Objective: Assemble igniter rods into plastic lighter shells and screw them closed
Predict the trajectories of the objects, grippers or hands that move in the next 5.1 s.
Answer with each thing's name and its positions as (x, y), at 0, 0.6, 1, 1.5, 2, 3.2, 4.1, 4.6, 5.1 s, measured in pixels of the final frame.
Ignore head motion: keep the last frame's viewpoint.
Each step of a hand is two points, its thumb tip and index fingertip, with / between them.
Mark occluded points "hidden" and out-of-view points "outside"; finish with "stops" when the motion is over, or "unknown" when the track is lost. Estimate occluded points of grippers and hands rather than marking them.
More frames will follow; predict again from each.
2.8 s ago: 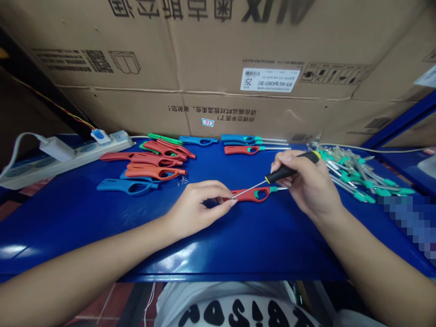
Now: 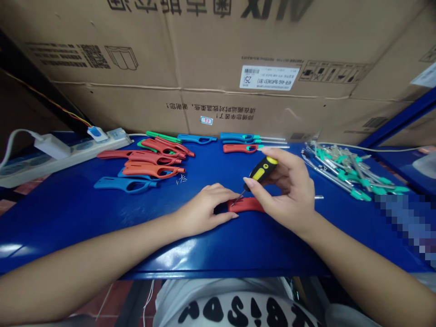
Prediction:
black and yellow screwdriver: (258, 175) (255, 183) (252, 180) (248, 182) (246, 178) (253, 183) (250, 183) (237, 176) (241, 178)
left hand: (238, 217)/(244, 201) (238, 216)/(242, 205) (237, 217)/(241, 206) stops
right hand: (247, 184)/(261, 151) (245, 193)/(257, 160) (245, 192)/(252, 153) (241, 197)/(246, 155) (247, 187)/(245, 155) (263, 182)/(249, 159) (261, 176)/(243, 151) (241, 164)/(223, 150) (241, 176)/(231, 159)

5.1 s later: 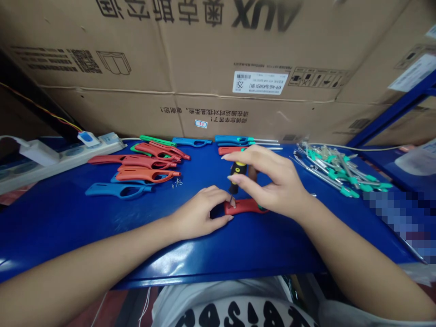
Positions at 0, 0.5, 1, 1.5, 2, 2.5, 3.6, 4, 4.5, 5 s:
right hand: (236, 178)/(225, 161) (239, 178)/(226, 161) (241, 175)/(222, 157) (237, 178)/(228, 162) (242, 178)/(228, 166) (247, 179)/(223, 169) (241, 179)/(224, 169) (244, 178)/(223, 170) (239, 182)/(226, 175) (244, 175)/(223, 164)

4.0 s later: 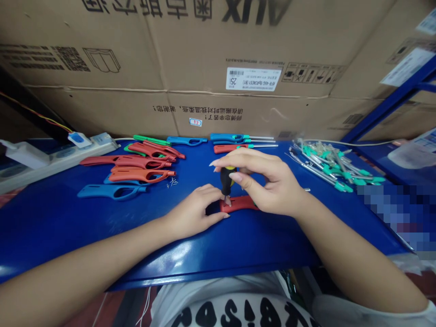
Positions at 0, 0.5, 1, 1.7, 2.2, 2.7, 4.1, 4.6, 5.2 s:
black and yellow screwdriver: (226, 182) (226, 182) (227, 179) (233, 179) (235, 175) (299, 147) (299, 162) (297, 157) (297, 165)
red lighter with metal rod: (244, 203) (244, 203) (244, 203) (242, 204) (241, 201) (235, 186) (236, 146) stops
left hand: (228, 216)/(232, 206) (228, 215)/(230, 206) (229, 216)/(231, 206) (228, 216)/(229, 207) (226, 213)/(230, 203) (213, 188)/(218, 183) (221, 146)/(219, 148) (225, 148)/(222, 142) (202, 134)/(198, 138)
right hand: (235, 176)/(214, 168) (230, 180)/(217, 174) (236, 172)/(214, 162) (224, 186)/(215, 169) (226, 176)/(229, 160) (295, 140)/(297, 135) (296, 169)/(305, 174) (294, 160)/(300, 166) (294, 163)/(302, 167)

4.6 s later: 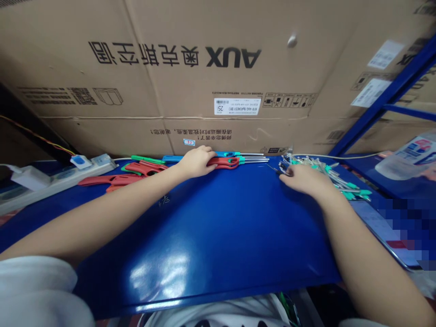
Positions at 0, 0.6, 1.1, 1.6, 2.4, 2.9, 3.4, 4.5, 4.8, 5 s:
black and yellow screwdriver: (285, 173) (286, 180) hidden hidden (284, 182) stops
blue lighter shell half: (173, 158) (182, 158) (189, 159) (193, 157) (206, 211) (215, 210) (212, 207) (217, 201) stops
blue lighter shell half: hidden hidden hidden hidden hidden (219, 212) (218, 211) (223, 226) (224, 224) (221, 219)
left hand: (216, 165)/(214, 160) (194, 153)/(191, 157) (190, 164)/(187, 162) (194, 165)/(193, 157) (225, 222)/(224, 223) (208, 220)/(212, 197) (205, 215)/(207, 204) (206, 211)/(209, 200) (207, 222)/(213, 214) (203, 219)/(214, 214)
right hand: (282, 176)/(288, 181) (283, 178)/(291, 182) (271, 174)/(265, 174) (262, 177)/(260, 178) (234, 225)/(230, 216) (234, 230)/(240, 221) (234, 216)/(237, 211) (235, 220)/(254, 220) (236, 216)/(242, 210) (235, 214)/(232, 208)

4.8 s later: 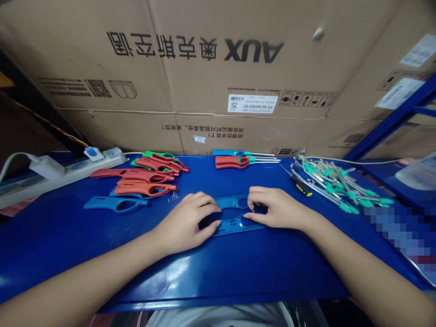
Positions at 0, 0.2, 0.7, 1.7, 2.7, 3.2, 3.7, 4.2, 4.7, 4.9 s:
blue lighter shell half: (232, 202) (230, 202) (229, 201) (222, 193) stops
blue lighter shell half: (235, 224) (232, 219) (232, 218) (233, 219) (232, 217) (228, 214) (222, 208) (226, 206) stops
metal igniter rod with wires: hidden hidden hidden hidden hidden hidden (255, 182) (236, 214) (234, 212) (232, 212)
left hand: (218, 221)/(224, 214) (213, 218)/(224, 214) (214, 216)/(222, 213) (218, 220)/(222, 214) (217, 227)/(219, 218) (215, 221)/(216, 213) (213, 212)/(216, 188) (227, 219)/(233, 212) (223, 215)/(226, 211) (223, 215)/(225, 213)
right hand: (247, 217)/(253, 211) (246, 215)/(242, 209) (248, 212)/(243, 210) (313, 182)/(318, 182) (318, 187)/(319, 186) unknown

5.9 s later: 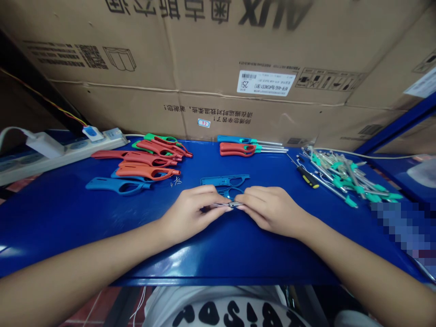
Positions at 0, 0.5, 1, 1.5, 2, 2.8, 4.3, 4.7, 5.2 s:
metal igniter rod with wires: (236, 205) (244, 208) (253, 192) (252, 194) (254, 194) (250, 196) (258, 197) stops
left hand: (229, 209)/(232, 206) (231, 219)/(236, 210) (224, 196)/(229, 187) (221, 192)/(228, 187) (223, 197)/(228, 191) (220, 204)/(227, 196) stops
right hand: (241, 208)/(236, 203) (236, 210)/(256, 214) (251, 189)/(271, 198) (247, 193)/(265, 201) (248, 194)/(266, 201) (250, 192)/(264, 200) (259, 197)/(263, 201) (262, 196)/(268, 202) (260, 196)/(268, 204)

